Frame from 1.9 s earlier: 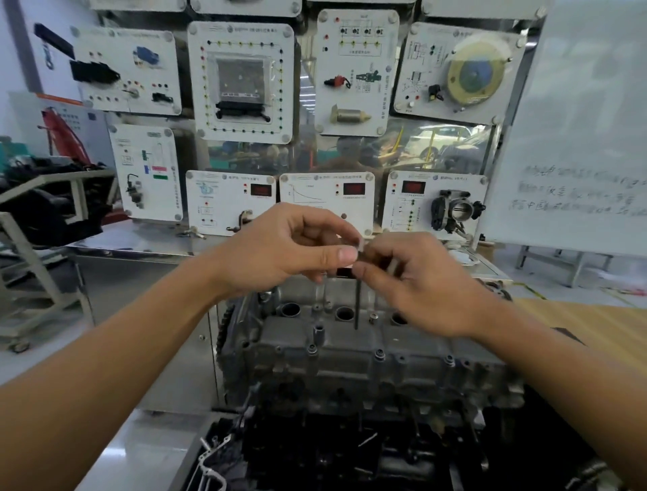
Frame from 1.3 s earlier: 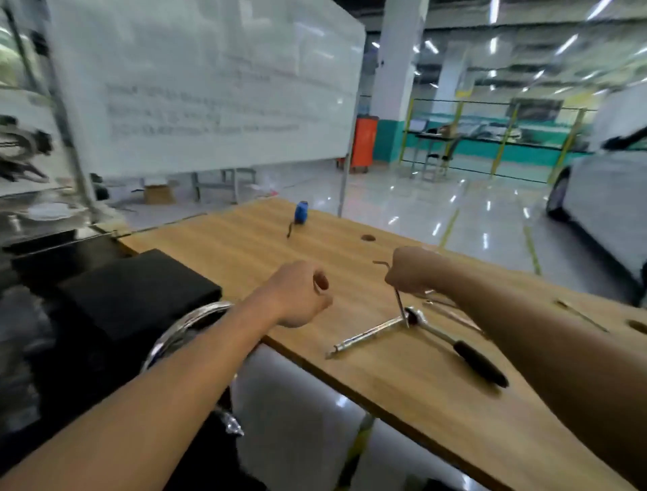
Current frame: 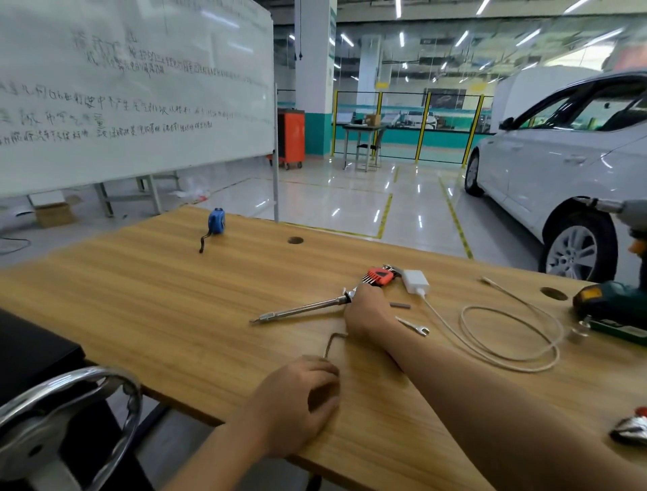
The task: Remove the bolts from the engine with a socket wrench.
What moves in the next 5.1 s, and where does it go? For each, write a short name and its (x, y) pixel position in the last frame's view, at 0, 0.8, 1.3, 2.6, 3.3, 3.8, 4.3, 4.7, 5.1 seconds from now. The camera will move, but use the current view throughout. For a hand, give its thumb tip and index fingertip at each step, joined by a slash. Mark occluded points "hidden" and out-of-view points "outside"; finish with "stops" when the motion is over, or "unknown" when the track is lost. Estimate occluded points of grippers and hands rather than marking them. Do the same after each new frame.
long chrome socket extension rod: (301, 309) outside hidden hidden hidden hidden hidden hidden hidden
left hand: (342, 397)/(345, 372) outside/(2, 246) unknown
right hand: (356, 308)/(354, 307) (313, 307)/(319, 307) unknown

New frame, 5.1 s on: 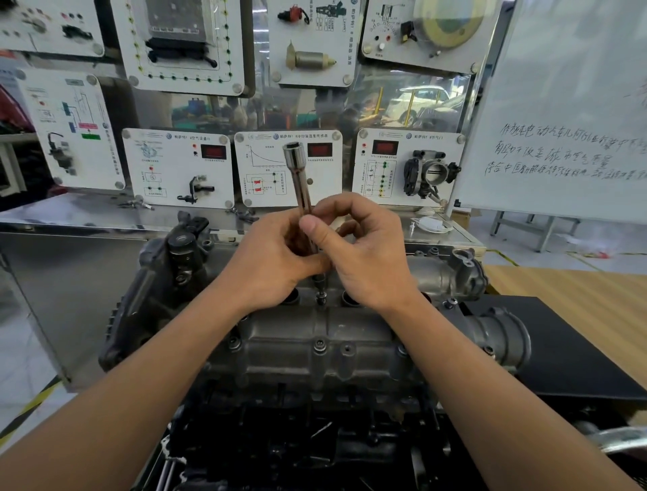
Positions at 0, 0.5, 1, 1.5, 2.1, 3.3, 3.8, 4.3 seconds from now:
long chrome socket extension rod: (307, 221) (336, 219) (331, 222) (327, 222) (324, 228) (401, 226) (398, 230) (410, 228)
left hand: (335, 256)/(333, 236) (336, 252)/(345, 241) (328, 252)/(348, 244) (335, 250)/(340, 236) (356, 249)/(327, 230) (404, 252)/(412, 245) (433, 258)/(393, 246) (435, 256)/(430, 239)
right hand: (303, 221)/(311, 211) (317, 205)/(315, 197) (331, 199)/(319, 195) (321, 185)/(314, 192) (301, 198)/(318, 206) (376, 124)/(402, 189) (372, 160)/(403, 200) (384, 167)/(406, 197)

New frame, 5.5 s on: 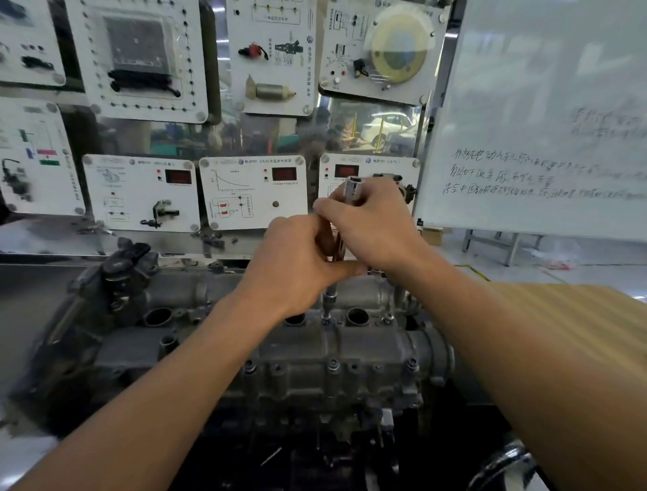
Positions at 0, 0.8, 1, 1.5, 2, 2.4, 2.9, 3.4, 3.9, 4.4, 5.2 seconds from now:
long chrome socket extension rod: (339, 251) (400, 240) (411, 247) (405, 251) (409, 253) (407, 251) (412, 250) (408, 252) (406, 254) (414, 251) (408, 249)
left hand: (362, 264)/(338, 250) (398, 264)/(405, 259) (408, 273)/(412, 267) (403, 275)/(406, 264) (416, 273)/(417, 266) (429, 265)/(416, 252) (438, 270)/(415, 249) (430, 267)/(409, 265) (443, 274)/(419, 256) (420, 276)/(427, 241) (394, 287)/(422, 251)
right hand: (322, 204)/(336, 227) (388, 156)/(392, 187) (401, 169)/(407, 207) (390, 175)/(395, 212) (377, 187)/(383, 208) (386, 203)/(385, 214) (394, 204)/(386, 203) (388, 208)/(379, 209) (393, 211)/(381, 208) (387, 198)/(389, 205) (385, 206)/(397, 210)

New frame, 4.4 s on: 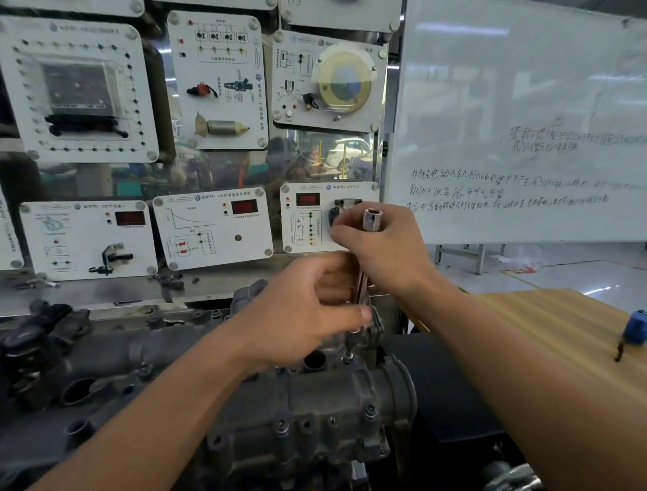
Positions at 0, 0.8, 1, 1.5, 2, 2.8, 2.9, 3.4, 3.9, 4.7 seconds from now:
long chrome socket extension rod: (361, 284) (355, 283) (353, 284) (371, 275) (362, 284) (340, 287) (346, 288) (363, 289) (357, 287) (368, 287)
left hand: (368, 312)/(373, 273) (342, 327)/(368, 286) (350, 337)/(370, 294) (348, 356)/(378, 283) (360, 354)/(381, 306) (361, 301)/(352, 291) (365, 307)/(353, 282) (375, 305)/(379, 298) (391, 301)/(378, 283) (383, 312)/(384, 298)
right hand: (330, 231)/(332, 239) (328, 240)/(342, 242) (314, 250)/(323, 249) (334, 232)/(354, 235) (319, 227)/(338, 228) (302, 237)/(324, 252) (309, 237)/(329, 249) (334, 228)/(346, 245) (333, 230)/(339, 243) (347, 236)/(354, 250)

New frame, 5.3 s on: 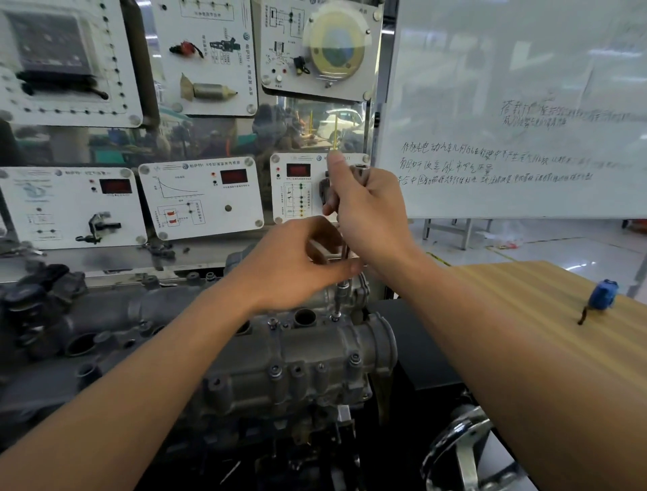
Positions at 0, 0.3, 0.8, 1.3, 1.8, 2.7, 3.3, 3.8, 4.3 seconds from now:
long chrome socket extension rod: (346, 246) (294, 230) (271, 255) (270, 254) (272, 249) (273, 255) (273, 264) (229, 236) (191, 261)
left hand: (362, 262)/(347, 249) (297, 270)/(306, 265) (275, 281)/(281, 271) (275, 286)/(281, 257) (273, 285)/(284, 264) (278, 308)/(281, 289) (287, 298)/(271, 290) (240, 269)/(250, 257) (202, 283)/(210, 273)
right hand: (336, 148)/(337, 211) (264, 127)/(285, 205) (239, 159)/(261, 220) (238, 213)/(266, 237) (244, 231)/(256, 246) (237, 239)/(263, 247) (237, 230)/(269, 252) (198, 219)/(229, 234) (158, 238)/(182, 244)

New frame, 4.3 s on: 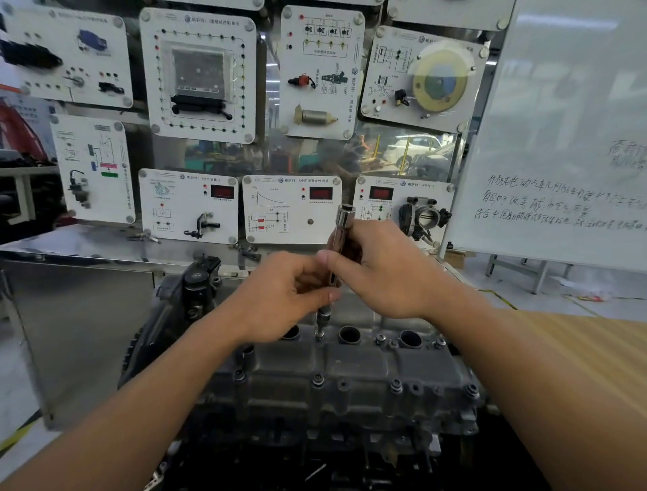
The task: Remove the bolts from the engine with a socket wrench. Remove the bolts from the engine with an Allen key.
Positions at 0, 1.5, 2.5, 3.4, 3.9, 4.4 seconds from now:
long chrome socket extension rod: (333, 271) (334, 275) (473, 269) outside outside outside
left hand: (335, 292)/(342, 284) (366, 282)/(339, 271) (440, 305)/(458, 298) outside outside outside
right hand: (318, 249)/(330, 256) (327, 231)/(359, 257) (492, 212)/(484, 242) outside outside outside

